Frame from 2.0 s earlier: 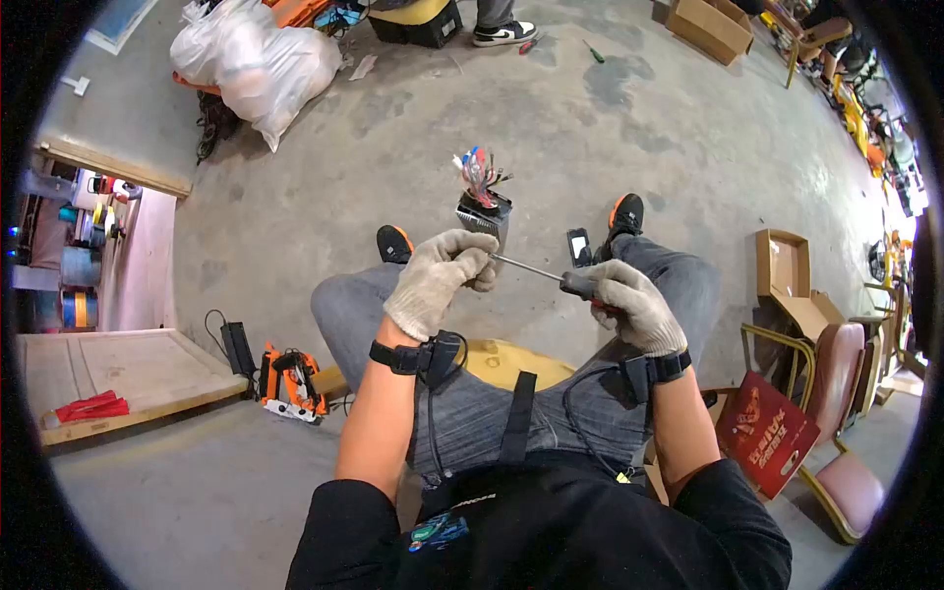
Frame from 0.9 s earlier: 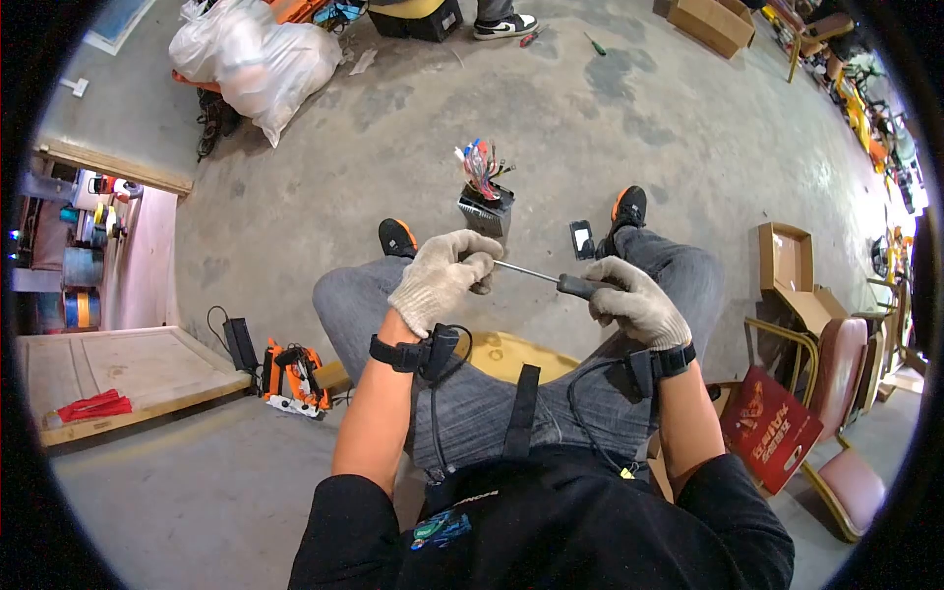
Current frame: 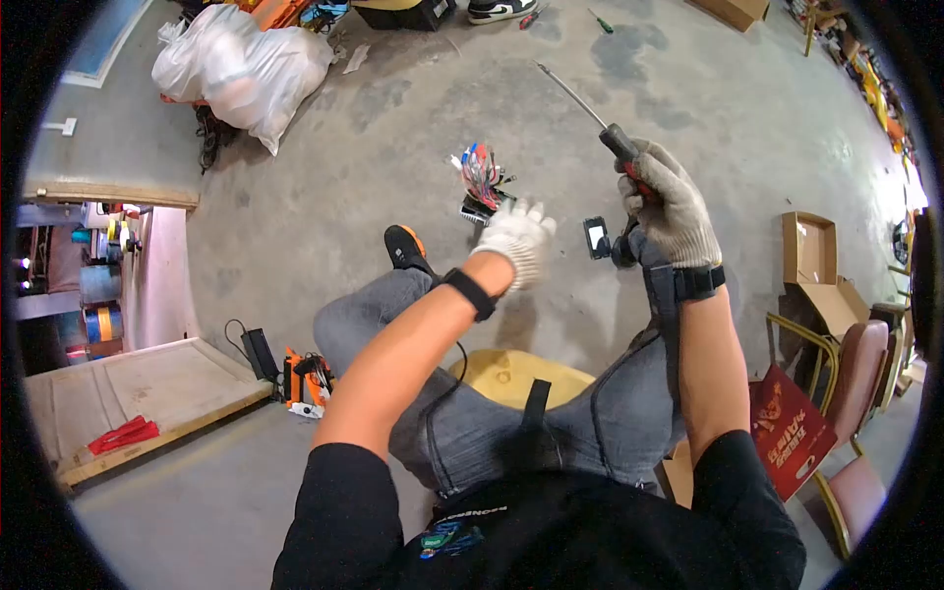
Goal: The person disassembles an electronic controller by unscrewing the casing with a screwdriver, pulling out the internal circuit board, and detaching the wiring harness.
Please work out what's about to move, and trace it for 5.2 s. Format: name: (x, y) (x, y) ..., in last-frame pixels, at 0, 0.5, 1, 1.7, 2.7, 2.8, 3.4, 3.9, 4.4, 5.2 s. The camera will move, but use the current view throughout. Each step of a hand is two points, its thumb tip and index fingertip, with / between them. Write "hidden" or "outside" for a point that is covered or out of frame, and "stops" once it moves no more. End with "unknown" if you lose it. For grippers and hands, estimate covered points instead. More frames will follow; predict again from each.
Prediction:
screwdriver with black and red handle: (609, 133) (584, 120) (595, 121) (590, 121) (606, 122) (604, 124) (518, 206) (522, 183) (519, 187) (506, 198)
metal controller box with colored wires: (484, 199) (477, 179) (500, 203) (498, 205) (494, 204) (489, 206) (470, 223) (487, 196) (486, 198) (484, 204)
left hand: (540, 244)/(540, 227) (501, 211)/(493, 202) (477, 198)/(471, 194) (466, 215)/(457, 215) (469, 219)/(460, 209) (463, 223)/(456, 212) (447, 247)/(436, 242) (472, 216)/(460, 218) (460, 220)/(451, 218) (462, 224)/(452, 218)
right hand: (640, 160)/(622, 146) (611, 141)/(598, 139) (625, 141)/(606, 146) (618, 141)/(601, 144) (625, 138)/(605, 152) (619, 138)/(600, 155) (508, 221)/(513, 224) (510, 193)/(513, 198) (510, 201)/(508, 204) (503, 217)/(515, 210)

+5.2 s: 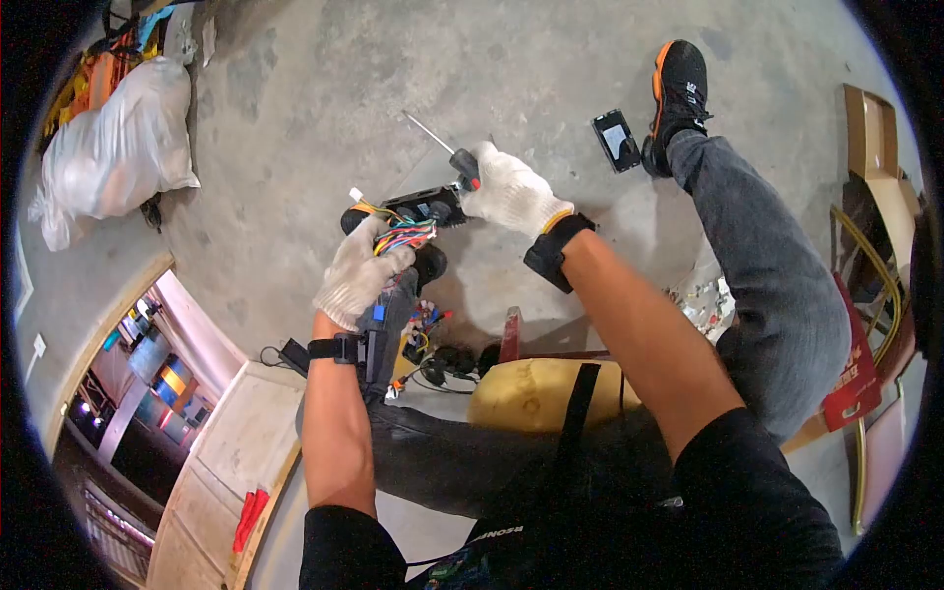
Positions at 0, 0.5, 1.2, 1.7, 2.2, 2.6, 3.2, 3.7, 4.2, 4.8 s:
screwdriver with black and red handle: (459, 158) (490, 159) (468, 171) (467, 170) (494, 162) (471, 146) (473, 130) (472, 125) (459, 125) (478, 198)
metal controller box with colored wires: (425, 204) (437, 200) (436, 197) (435, 198) (439, 199) (429, 186) (427, 185) (429, 184) (425, 189) (419, 198)
left hand: (406, 254)/(393, 232) (407, 258)/(396, 241) (404, 257)/(398, 236) (405, 257)/(395, 236) (418, 258)/(401, 237) (416, 225)/(392, 215) (451, 246)/(430, 242) (460, 189)/(430, 195) (488, 182)/(436, 197) (427, 194)/(398, 190)
right hand: (465, 195)/(480, 169) (487, 200)/(493, 193) (474, 203)/(479, 177) (477, 207)/(486, 178) (484, 203)/(487, 199) (458, 182)/(479, 158) (461, 170)/(484, 143) (460, 165)/(479, 133) (456, 157)/(468, 130) (463, 229)/(477, 205)

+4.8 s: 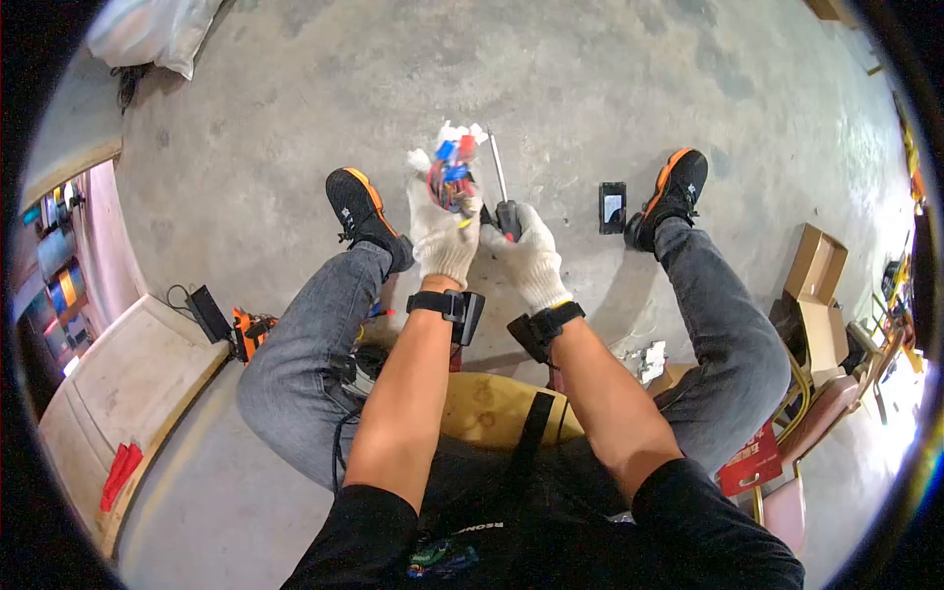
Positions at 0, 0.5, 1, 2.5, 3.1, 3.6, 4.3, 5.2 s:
screwdriver with black and red handle: (506, 208) (506, 206) (504, 210) (504, 213) (549, 216) (570, 311) (521, 296) (510, 287)
metal controller box with colored wires: (457, 184) (456, 186) (459, 194) (457, 194) (463, 200) (466, 195) (481, 187) (480, 187)
left hand: (478, 183)/(446, 167) (468, 188)/(438, 174) (470, 183)/(446, 170) (462, 185)/(451, 182) (465, 181)/(453, 162) (467, 175)/(457, 149) (482, 175)/(451, 152) (481, 188)/(462, 159)
right hand: (482, 230)/(498, 214) (486, 233)/(503, 212) (480, 239)/(499, 222) (476, 238)/(495, 227) (533, 242)/(548, 228) (581, 351)/(589, 311) (542, 334)/(534, 297) (532, 325)/(524, 284)

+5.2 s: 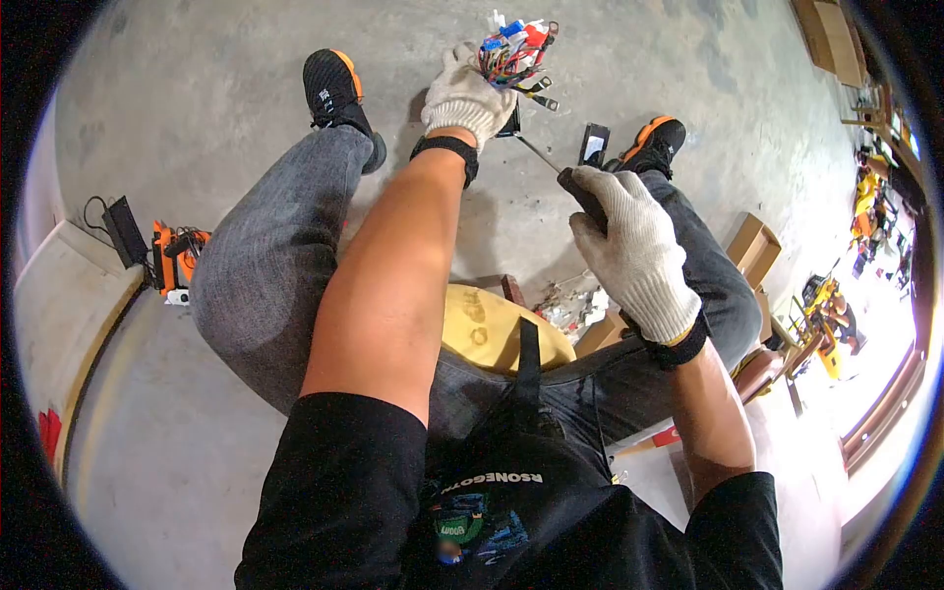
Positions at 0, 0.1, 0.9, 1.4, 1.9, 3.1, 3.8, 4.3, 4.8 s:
screwdriver with black and red handle: (566, 177) (566, 176) (564, 175) (564, 175) (551, 167) (564, 144) (562, 134) (550, 133) (566, 142)
metal controller box with colored wires: (504, 88) (504, 89) (505, 88) (505, 88) (508, 88) (471, 77) (469, 74) (452, 68) (470, 72)
left hand: (508, 89)/(490, 58) (510, 84)/(490, 57) (507, 87)/(485, 54) (509, 89)/(486, 56) (508, 91)/(488, 57) (482, 76)/(469, 53) (489, 75)/(468, 53) (466, 77)/(453, 58) (491, 76)/(466, 53)
right hand: (584, 219)/(582, 176) (584, 217)/(582, 177) (583, 217)/(578, 179) (583, 217)/(576, 178) (576, 217)/(564, 173) (558, 207)/(567, 163) (555, 216)/(555, 188) (527, 210)/(554, 164) (544, 231)/(552, 183)

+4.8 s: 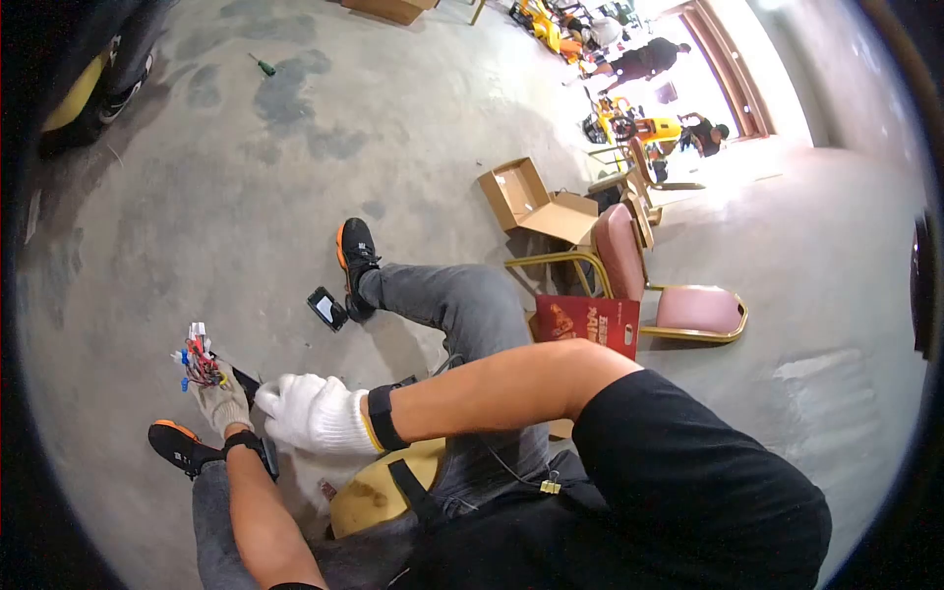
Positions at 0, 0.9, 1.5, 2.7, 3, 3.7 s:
screwdriver with black and red handle: (252, 386) (265, 400) (266, 405) (267, 395) (265, 403) (265, 420)
metal controller box with colored wires: (214, 370) (226, 357) stops
right hand: (296, 436)/(273, 411) (310, 410)/(289, 405) (285, 418)/(297, 396) (289, 401)/(280, 373) (301, 411)/(273, 399) (290, 418)/(260, 399)

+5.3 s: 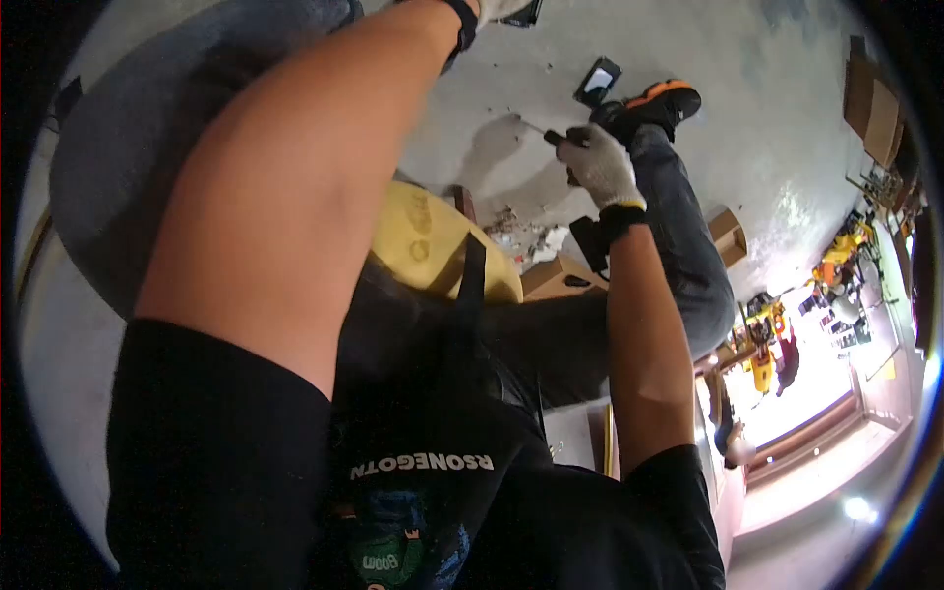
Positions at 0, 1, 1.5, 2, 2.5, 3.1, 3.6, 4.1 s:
screwdriver with black and red handle: (553, 137) (496, 116) (568, 160) (558, 162) (554, 158) (664, 206) (678, 272) (683, 276)
metal controller box with colored wires: (519, 12) (516, 8) (507, 1) outside stops
left hand: outside outside outside (522, 2)/outside (504, 49)/(500, 24) (560, 49)/(563, 47) (599, 132)/(629, 123) (629, 127)/(640, 127)
right hand: (560, 147)/(568, 136) (511, 134)/(516, 118) (574, 166)/(579, 161) (560, 167)/(566, 165) (562, 162)/(565, 159) (692, 267)/(684, 218) (693, 345)/(696, 286) (691, 349)/(701, 291)

